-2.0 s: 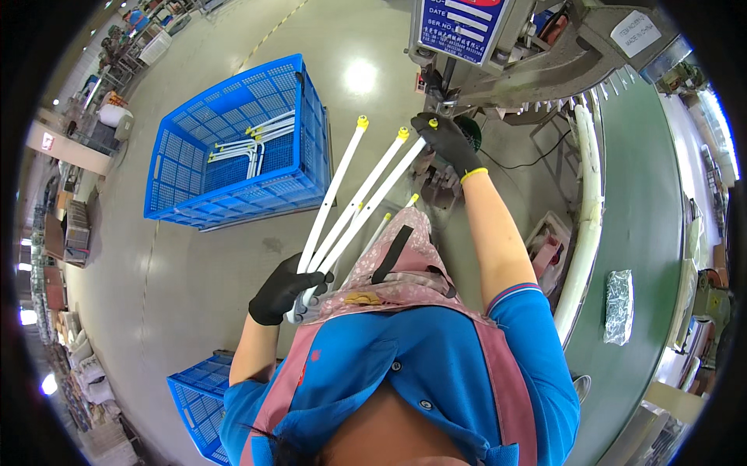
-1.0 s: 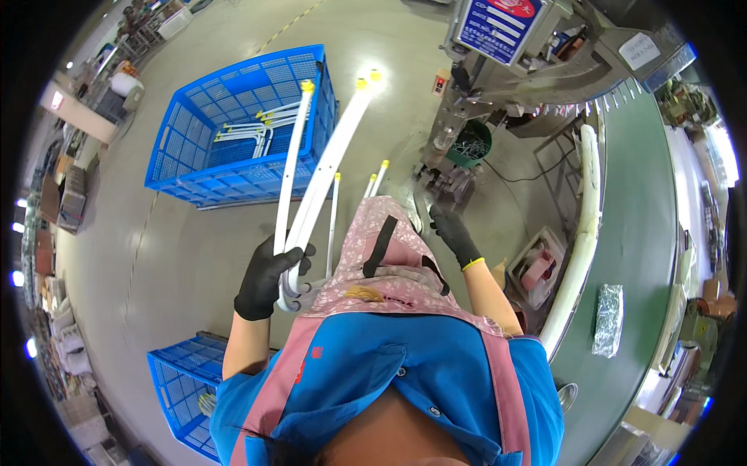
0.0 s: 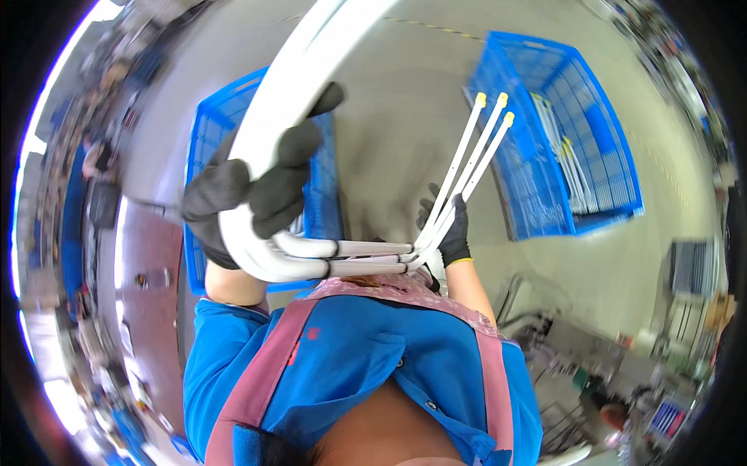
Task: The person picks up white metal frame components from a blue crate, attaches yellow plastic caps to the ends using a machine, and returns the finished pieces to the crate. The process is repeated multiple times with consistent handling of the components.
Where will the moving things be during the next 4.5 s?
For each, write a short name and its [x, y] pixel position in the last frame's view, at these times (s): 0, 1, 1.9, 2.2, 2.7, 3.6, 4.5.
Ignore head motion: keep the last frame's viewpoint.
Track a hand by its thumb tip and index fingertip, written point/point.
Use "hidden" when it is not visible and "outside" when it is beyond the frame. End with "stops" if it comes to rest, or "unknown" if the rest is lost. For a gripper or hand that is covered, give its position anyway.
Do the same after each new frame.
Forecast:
bunch of white U-shaped frames with yellow caps: [350, 256] [281, 286] [263, 267] [263, 267] [263, 267] [263, 267] hidden
white U-shaped frame with yellow caps: hidden [269, 170] [269, 170] [269, 170] [289, 184] [271, 172] hidden
left hand: [197, 171]/[330, 96] [193, 284]/[191, 275] [362, 200]/[363, 196] [309, 202]/[311, 198] [297, 205]/[291, 204] [290, 174]/[288, 175] [297, 176]/[297, 178]
right hand: [460, 197]/[431, 187] [302, 238]/[318, 241] [465, 262]/[466, 256] [473, 236]/[473, 227] [414, 177]/[415, 181] [388, 169]/[395, 172] [421, 205]/[424, 209]

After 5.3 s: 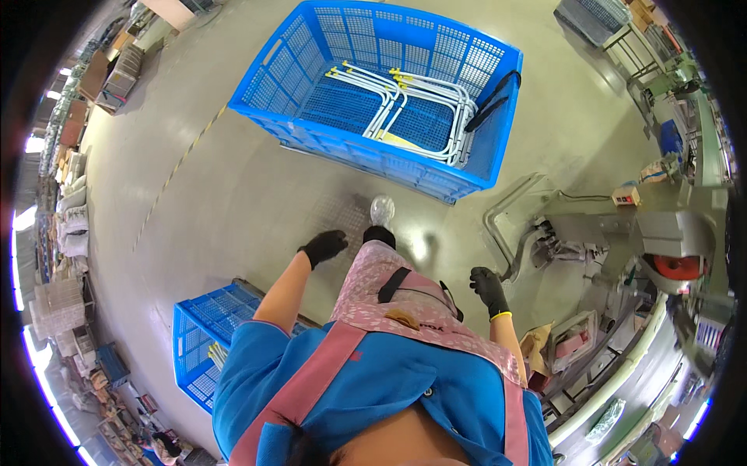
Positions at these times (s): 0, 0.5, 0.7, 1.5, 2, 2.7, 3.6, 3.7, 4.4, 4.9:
bunch of white U-shaped frames with yellow caps: [381, 111] [381, 111] [381, 111] [379, 117] [405, 48] [560, 121] [493, 265] [489, 277] [522, 346] [561, 361]
left hand: [346, 244]/[343, 238] [381, 142]/[377, 138] [379, 155]/[366, 143] [366, 153]/[363, 148] [385, 86]/[386, 86] [516, 193]/[516, 171] [439, 267]/[452, 254] [462, 310]/[473, 283] [479, 366]/[475, 346] [504, 378]/[502, 357]
right hand: [473, 270]/[471, 272] [498, 178]/[513, 183] [505, 194]/[523, 197] [506, 190]/[524, 195] [497, 196]/[514, 198] [608, 104]/[578, 77] [444, 295]/[432, 283] [414, 331]/[406, 316] [599, 300]/[603, 287] [637, 313]/[626, 318]

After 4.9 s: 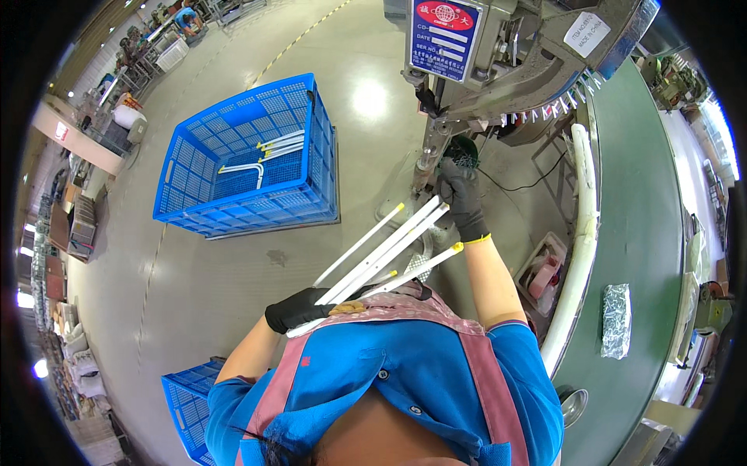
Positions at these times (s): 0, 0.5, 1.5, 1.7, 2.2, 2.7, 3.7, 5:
bunch of white U-shaped frames with yellow caps: [373, 266] [378, 241] [373, 232] [370, 235] [376, 234] [376, 231] [384, 229] [376, 224]
left hand: [334, 311]/[340, 298] [336, 283]/[341, 276] [337, 269]/[342, 263] [332, 269]/[339, 266] [340, 271]/[347, 274] [343, 271]/[350, 267] [351, 279]/[359, 275] [351, 278]/[358, 275]
right hand: [440, 164]/[438, 179] [435, 161]/[439, 150] [424, 138]/[427, 133] [424, 135]/[422, 129] [421, 146]/[423, 147] [437, 155]/[439, 151] [439, 146]/[442, 139] [419, 128]/[419, 131]

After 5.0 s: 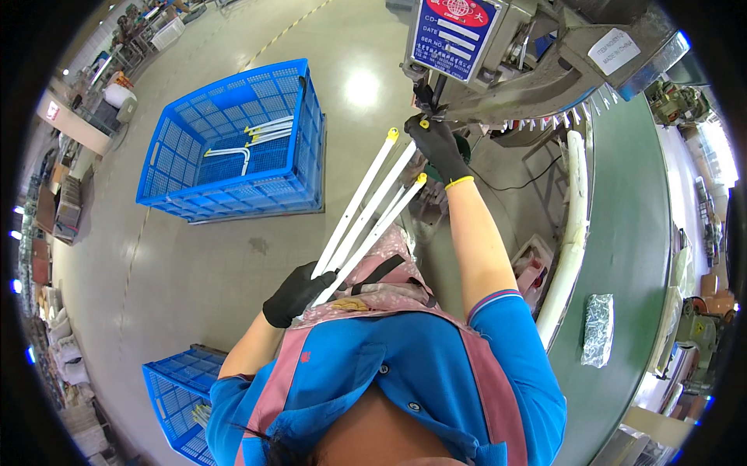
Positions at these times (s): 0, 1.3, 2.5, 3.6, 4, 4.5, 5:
bunch of white U-shaped frames with yellow caps: [362, 221] [352, 226] [345, 225] [260, 194] [301, 194] [252, 236] [299, 205]
left hand: [334, 277]/[341, 273] [322, 292]/[328, 277] [319, 289]/[325, 278] [237, 194]/[241, 136] [177, 247]/[207, 179] [179, 316]/[195, 277] [277, 241]/[284, 228]
right hand: [413, 124]/[413, 126] [425, 143]/[426, 137] [417, 155]/[419, 156] [385, 260]/[355, 294] [415, 199]/[368, 196] [369, 154]/[332, 147] [258, 261]/[254, 272]

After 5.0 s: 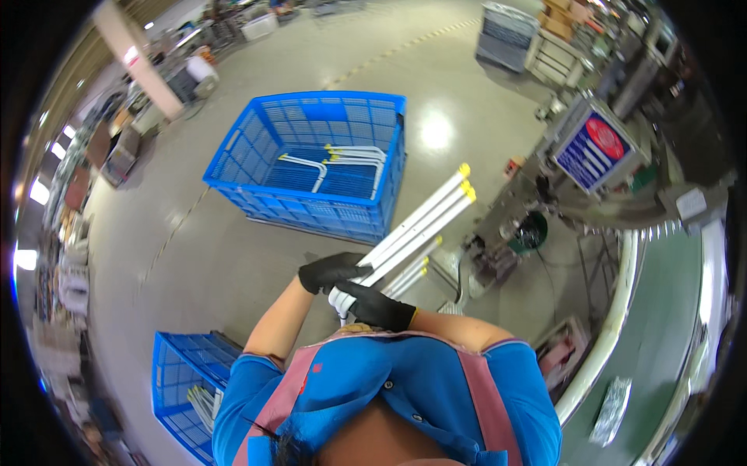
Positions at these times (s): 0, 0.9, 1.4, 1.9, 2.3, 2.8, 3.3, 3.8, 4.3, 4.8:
bunch of white U-shaped frames with yellow caps: [397, 245] [430, 284] [442, 266] [434, 268] [438, 271] [440, 272] [442, 275] [443, 273] [438, 274] [432, 279]
left hand: [368, 273]/[374, 261] [379, 311]/[386, 302] [398, 285]/[397, 284] [396, 288]/[398, 288] [397, 293]/[400, 291] [404, 300]/[404, 297] [407, 306]/[407, 303] [402, 312]/[404, 308] [400, 315]/[400, 311] [398, 321]/[400, 314]
right hand: [341, 285]/[334, 294] [508, 240]/[514, 229] [524, 212]/[527, 209] [517, 218]/[519, 216] [517, 235]/[517, 233] [518, 226]/[520, 223] [518, 228]/[518, 226] [523, 212]/[524, 205] [515, 208]/[516, 206] [512, 220]/[507, 220]

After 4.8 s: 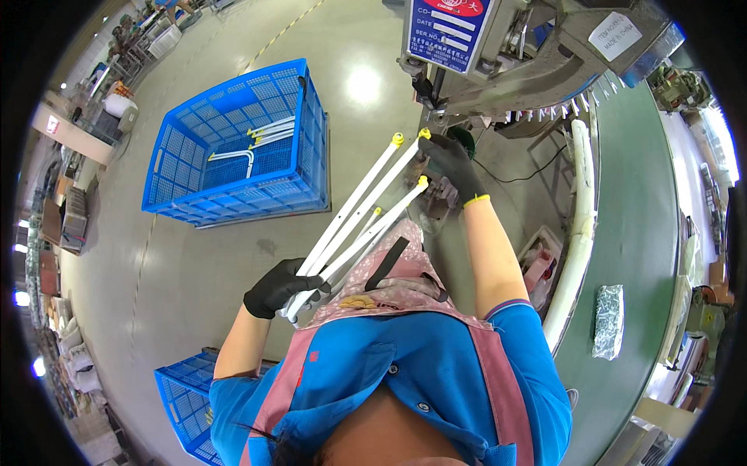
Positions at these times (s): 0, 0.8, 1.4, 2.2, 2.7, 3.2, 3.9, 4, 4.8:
bunch of white U-shaped frames with yellow caps: [348, 228] [358, 229] [343, 220] [342, 227] [335, 228] [330, 235] [225, 280] [219, 290] outside
left hand: [321, 283]/[326, 274] [329, 297]/[334, 281] [327, 295]/[330, 274] [316, 293]/[323, 279] [314, 285]/[320, 272] [317, 288]/[322, 272] [253, 302]/[243, 274] [241, 300]/[231, 274] outside
right hand: [423, 143]/[421, 145] [429, 146]/[431, 143] [421, 128]/[426, 122] [413, 127]/[411, 129] [422, 142]/[422, 146] [435, 190]/[433, 199] [355, 243]/[351, 247] [335, 253]/[332, 257] [264, 446]/[259, 445]

